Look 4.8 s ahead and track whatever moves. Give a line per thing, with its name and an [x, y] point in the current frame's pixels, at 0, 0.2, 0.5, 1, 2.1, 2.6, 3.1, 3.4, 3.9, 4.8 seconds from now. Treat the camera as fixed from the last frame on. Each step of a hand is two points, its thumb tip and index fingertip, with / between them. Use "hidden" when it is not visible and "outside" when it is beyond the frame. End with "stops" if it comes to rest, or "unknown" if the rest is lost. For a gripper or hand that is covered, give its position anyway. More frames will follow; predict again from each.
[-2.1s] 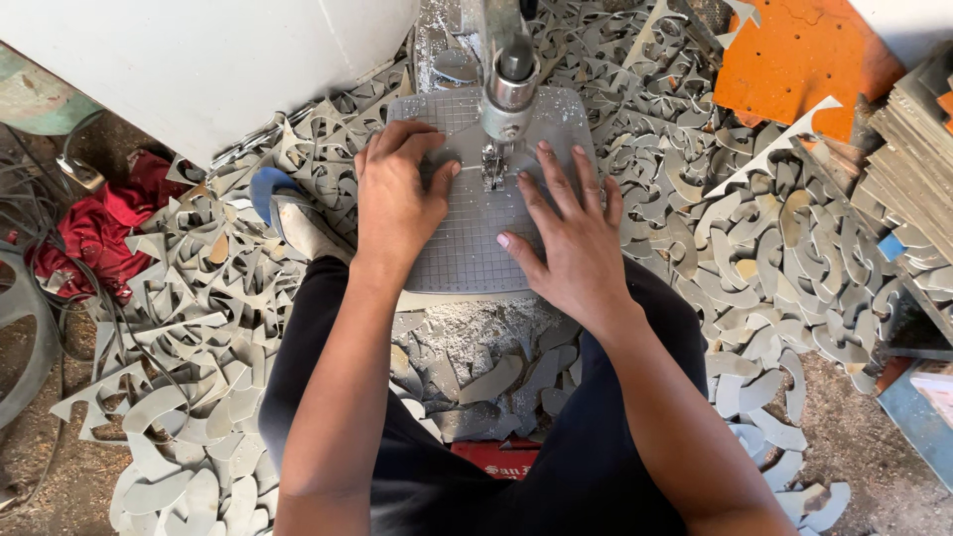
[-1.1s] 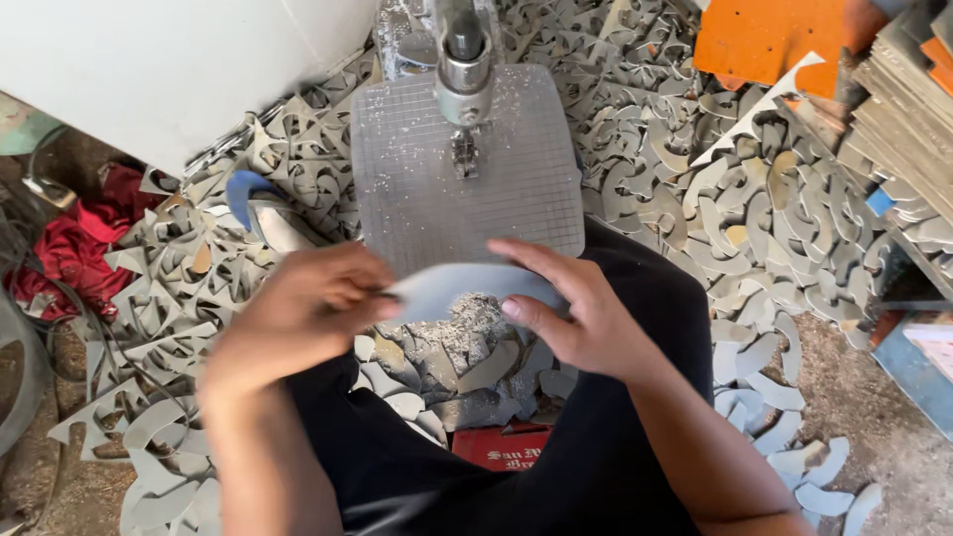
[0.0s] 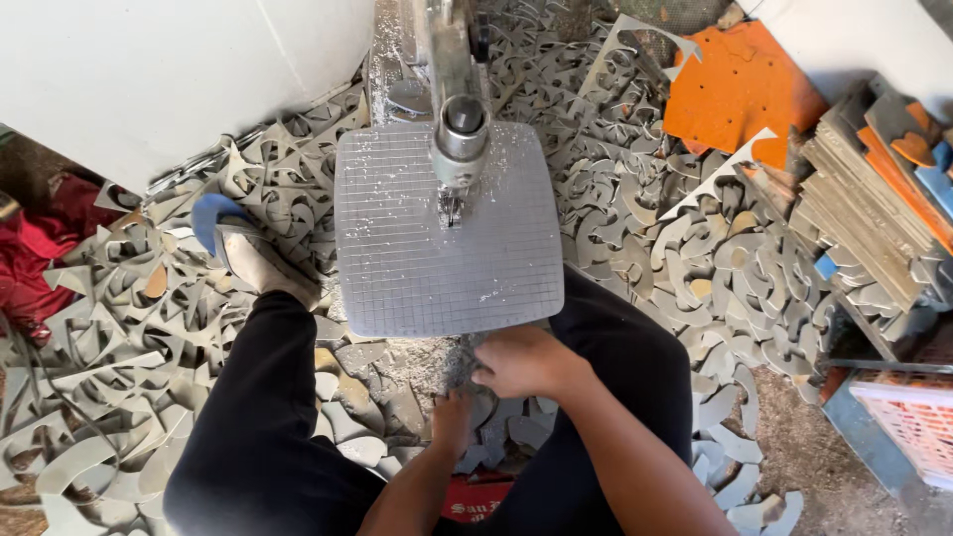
curved gray plastic piece: hidden [503, 404] [528, 413] [480, 293] [463, 243] [462, 241] [461, 238] [460, 235] stops
left hand: [474, 411]/[472, 371] [502, 458]/[492, 414] [498, 479]/[508, 409] [440, 315]/[427, 271] [426, 270]/[406, 239] [428, 265]/[408, 235] [422, 256]/[407, 222] [413, 245]/[405, 207] [410, 236]/[394, 200] [474, 252]/[397, 179]
right hand: [480, 380]/[501, 372] [499, 374]/[509, 363] [536, 402]/[514, 379] [532, 273]/[529, 253] [496, 258]/[502, 219] [496, 257]/[502, 216] [492, 256]/[506, 223] [493, 258]/[506, 228] [501, 250]/[506, 226] [502, 275]/[500, 242]

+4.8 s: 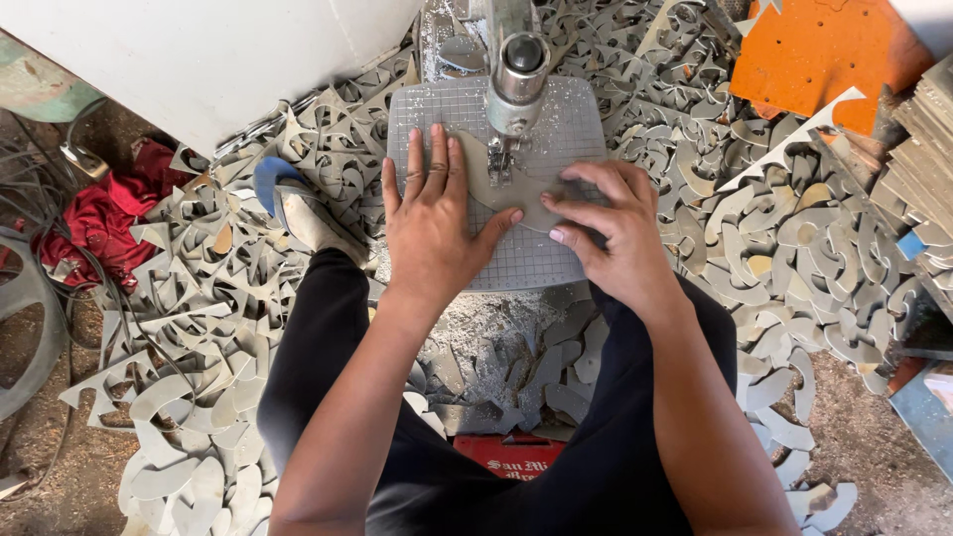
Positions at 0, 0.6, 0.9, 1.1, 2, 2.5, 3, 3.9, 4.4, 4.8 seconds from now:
curved gray plastic piece: [509, 191] [509, 188] [507, 185] [503, 182] [504, 180] [507, 177] [504, 170] [506, 160] [510, 155] [512, 149]
left hand: [520, 213]/[446, 138] [510, 219]/[461, 121] [509, 212]/[468, 115] [508, 205]/[474, 109] [498, 225]/[481, 137] [494, 209]/[489, 134] [498, 232]/[475, 162] [497, 229]/[479, 162] [491, 220]/[477, 161] [489, 213]/[474, 161]
right hand: [548, 237]/[547, 205] [534, 241]/[559, 202] [526, 241]/[559, 204] [521, 243]/[556, 210] [509, 250]/[543, 202] [493, 245]/[535, 169] [492, 250]/[528, 164] [500, 246]/[531, 160] [499, 243]/[531, 158] [501, 242]/[536, 152]

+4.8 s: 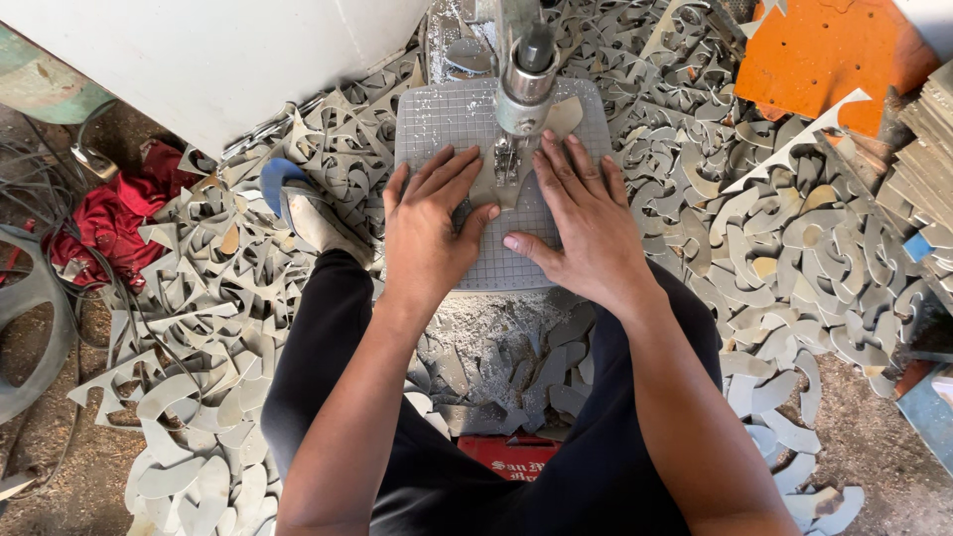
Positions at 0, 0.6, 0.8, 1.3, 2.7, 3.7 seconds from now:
curved gray plastic piece: [518, 150] [519, 145] [520, 144] [524, 140] [518, 114] [472, 256]
left hand: [495, 213]/[481, 162] [490, 205]/[478, 158] [490, 201]/[477, 155] [490, 194]/[488, 161] [483, 158]/[484, 124] [523, 343]/[516, 321]
right hand: [507, 242]/[542, 153] [507, 236]/[541, 153] [507, 233]/[541, 153] [506, 231]/[542, 151] [506, 218]/[539, 143] [540, 312]/[522, 274]

